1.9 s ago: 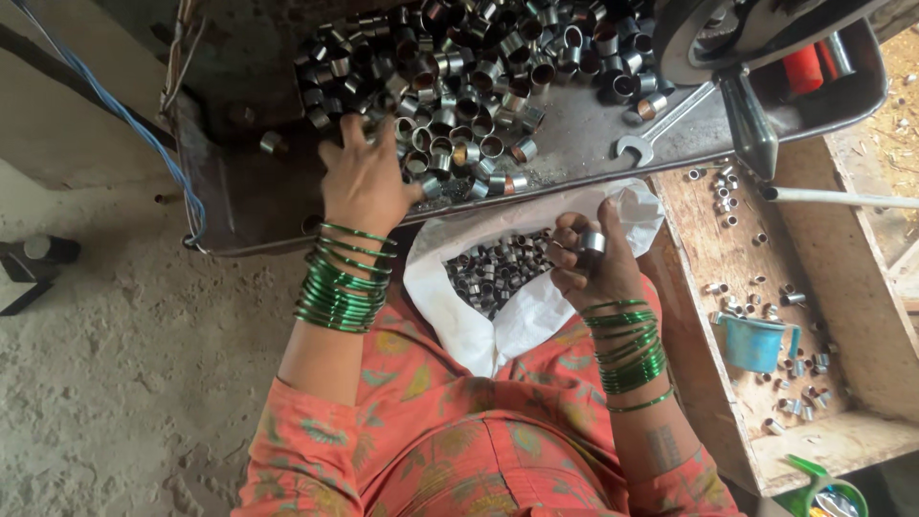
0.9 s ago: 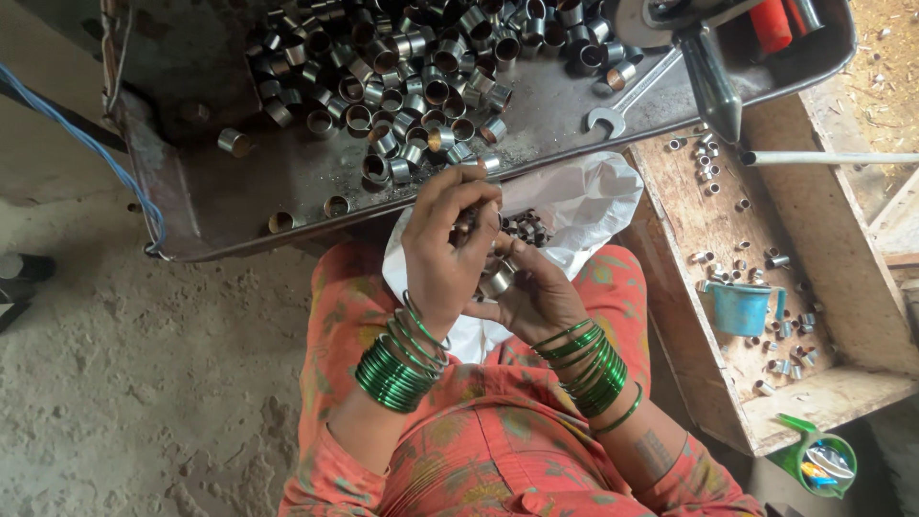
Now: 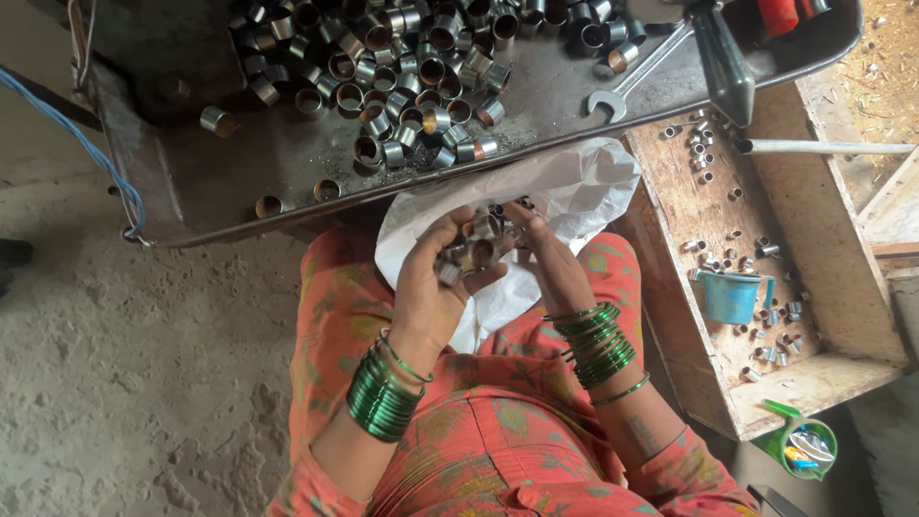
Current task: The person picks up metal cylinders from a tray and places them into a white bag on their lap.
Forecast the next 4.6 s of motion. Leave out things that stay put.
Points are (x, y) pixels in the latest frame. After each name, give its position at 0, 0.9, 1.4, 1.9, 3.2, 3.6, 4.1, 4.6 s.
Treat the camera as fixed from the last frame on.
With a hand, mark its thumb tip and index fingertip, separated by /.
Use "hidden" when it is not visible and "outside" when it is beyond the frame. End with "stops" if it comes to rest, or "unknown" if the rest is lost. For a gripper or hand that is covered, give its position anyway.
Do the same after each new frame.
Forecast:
handful of metal cylinders: hidden hidden (463, 81) (489, 226) (522, 235) (516, 241) (516, 237) (538, 239)
handful of metal cylinders: hidden hidden hidden hidden (381, 67) (380, 68) (469, 234) (472, 256)
left hand: (448, 229)/(471, 209) (463, 269)/(467, 213) (453, 261)/(458, 229) (455, 221)/(490, 218) (423, 136)/(411, 69) (406, 80)/(390, 41) (442, 211)/(460, 185) (465, 249)/(471, 233)
right hand: (540, 220)/(505, 210) (412, 142)/(450, 28) (456, 95)/(460, 67) (505, 206)/(504, 188) (551, 221)/(510, 206) (561, 223)/(509, 205) (557, 216)/(502, 192) (556, 225)/(526, 212)

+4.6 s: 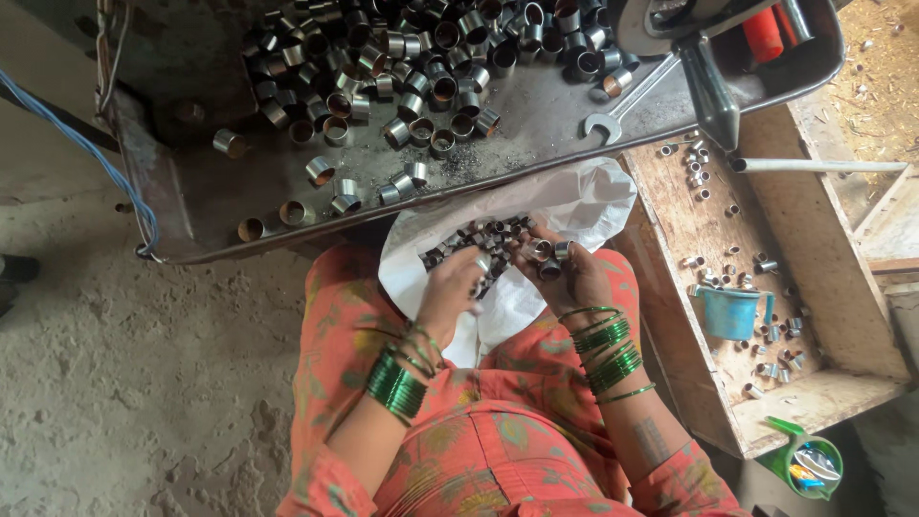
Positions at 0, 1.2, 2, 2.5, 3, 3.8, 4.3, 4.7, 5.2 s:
handful of metal cylinders: (546, 256) (532, 269) hidden hidden hidden hidden hidden hidden hidden
handful of metal cylinders: hidden (418, 160) (515, 265) hidden hidden hidden hidden hidden hidden
handful of metal cylinders: hidden hidden (420, 130) (451, 150) (436, 113) (485, 248) (504, 260) (500, 260) (522, 245)
handful of metal cylinders: hidden hidden hidden hidden hidden (581, 159) (555, 242) (550, 233) hidden
left hand: (474, 265)/(480, 250) (427, 187)/(422, 149) (453, 150)/(428, 130) (485, 177)/(454, 157) (448, 130)/(450, 109) (457, 222)/(489, 214) (479, 234)/(511, 224) (524, 271)/(520, 245) (551, 258)/(528, 200)
right hand: (564, 242)/(534, 230) (539, 253)/(519, 250) (542, 249)/(515, 231) (514, 258)/(522, 245) (547, 180)/(538, 158) (592, 139)/(569, 120) (564, 203)/(536, 203) (539, 218)/(527, 219) (543, 221)/(522, 219)

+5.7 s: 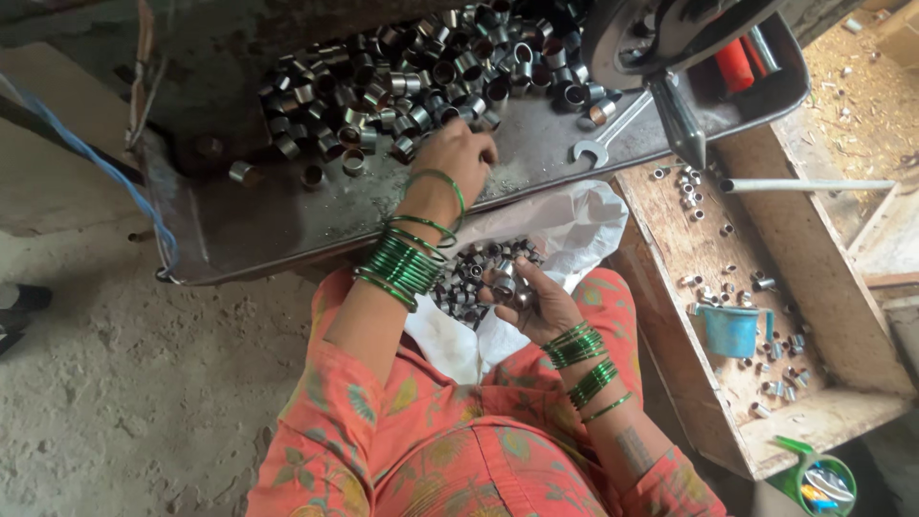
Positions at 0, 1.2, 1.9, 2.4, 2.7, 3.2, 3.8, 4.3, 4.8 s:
handful of metal cylinders: hidden (333, 102) (453, 201) (513, 286) (501, 284) (512, 286) stops
left hand: (485, 170)/(491, 156) (403, 160)/(359, 77) (440, 225)/(450, 160) (515, 317)/(515, 257) (493, 284)/(492, 253) (441, 292)/(443, 269) (491, 326)/(511, 294) (465, 231)/(479, 201) (423, 171)/(429, 136)
right hand: (523, 258)/(495, 268) (513, 266)/(498, 275) (530, 238)/(485, 238) (536, 245)/(498, 248) (544, 244)/(500, 242) (533, 244)/(497, 241) (521, 268)/(491, 279) (539, 265)/(494, 265) (535, 262)/(490, 262)

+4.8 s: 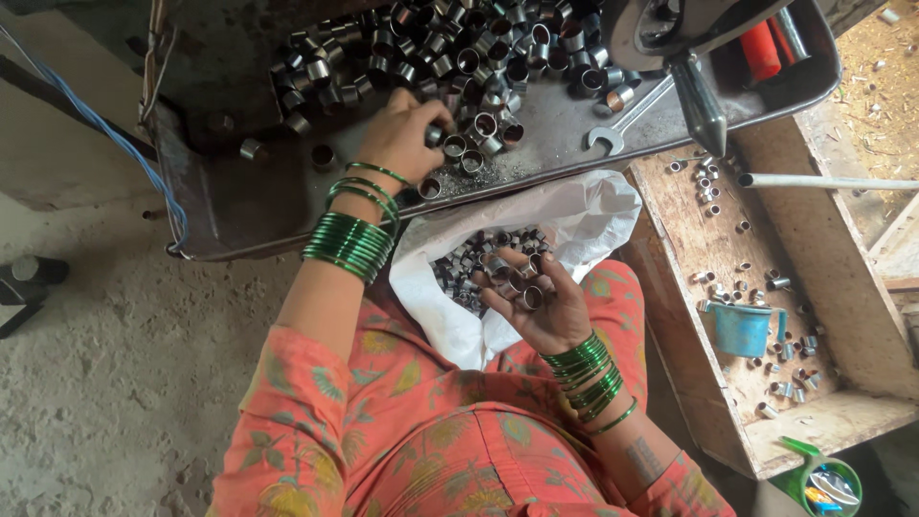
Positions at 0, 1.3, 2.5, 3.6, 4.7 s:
handful of metal cylinders: (432, 135) (448, 269) (471, 281) hidden hidden
handful of metal cylinders: hidden hidden (507, 252) (545, 266) (523, 245)
left hand: (438, 158)/(445, 122) (452, 283)/(457, 251) (453, 255)/(480, 250) (445, 165)/(459, 136) (525, 250)/(529, 207)
right hand: (547, 253)/(502, 252) (515, 228)/(517, 201) (493, 276)/(479, 243) (574, 236)/(540, 222) (546, 246)/(524, 229)

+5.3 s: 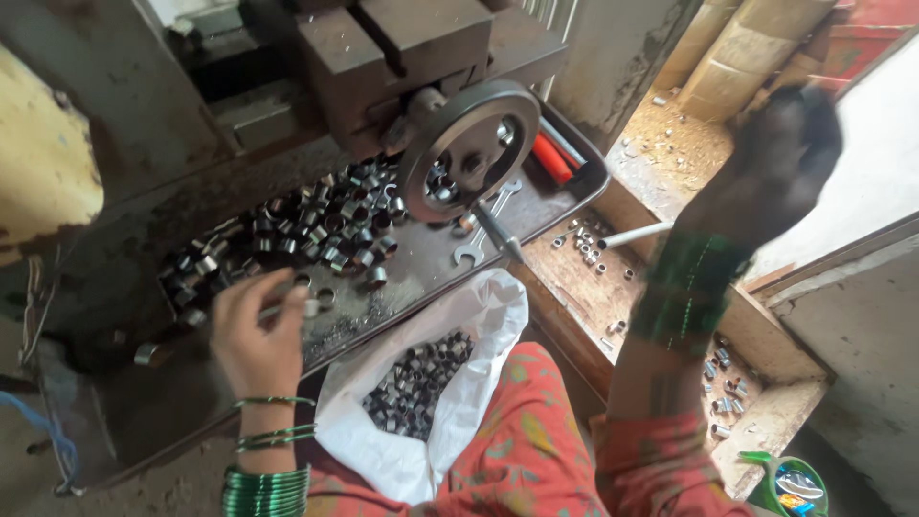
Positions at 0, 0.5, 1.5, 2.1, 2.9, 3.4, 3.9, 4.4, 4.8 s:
handful of metal cylinders: hidden hidden hidden (354, 235) (405, 395) (412, 380) hidden hidden hidden
handful of metal cylinders: hidden hidden hidden hidden hidden hidden hidden (347, 279) (294, 276)
handful of metal cylinders: hidden hidden hidden hidden hidden hidden (434, 254) (425, 242) (437, 212)
left hand: (306, 298)/(291, 280) (288, 302)/(275, 289) (290, 302)/(280, 292) (281, 304)/(275, 298) (371, 369)/(402, 359) (384, 373)/(398, 356) (351, 293)/(325, 270) (372, 312)/(364, 279) (281, 256)/(296, 255)

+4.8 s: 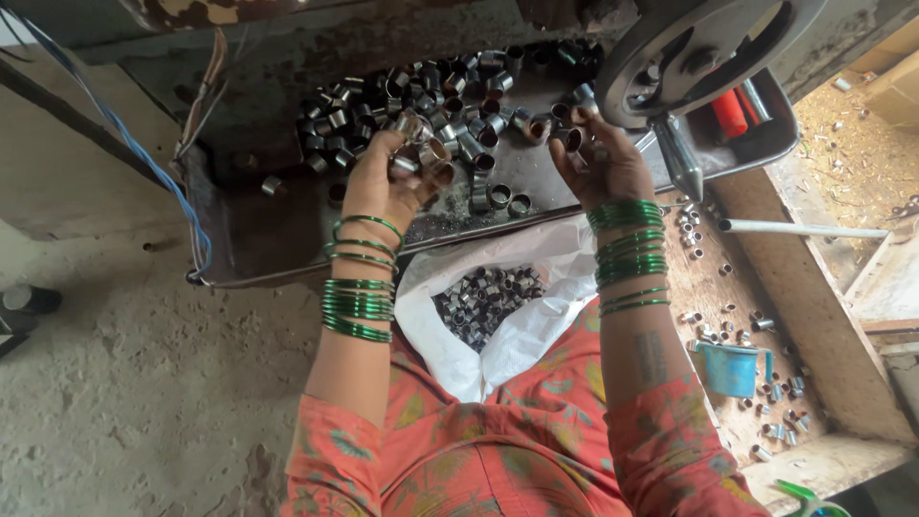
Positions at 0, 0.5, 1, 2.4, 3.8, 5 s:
handful of metal cylinders: (416, 161) (478, 196) (506, 287) hidden hidden hidden
handful of metal cylinders: (577, 139) (589, 182) (577, 283) (533, 285) hidden hidden
handful of metal cylinders: hidden hidden hidden (506, 202) (497, 271) hidden
left hand: (412, 136)/(424, 139) (440, 186)/(461, 179) (521, 298)/(517, 290) (551, 194)/(518, 205) (480, 266)/(498, 263) (515, 319)/(514, 317)
right hand: (593, 117)/(579, 119) (618, 169)/(603, 154) (603, 269)/(579, 254) (579, 249)/(517, 244) (506, 157)/(537, 106) (464, 177)/(482, 104)

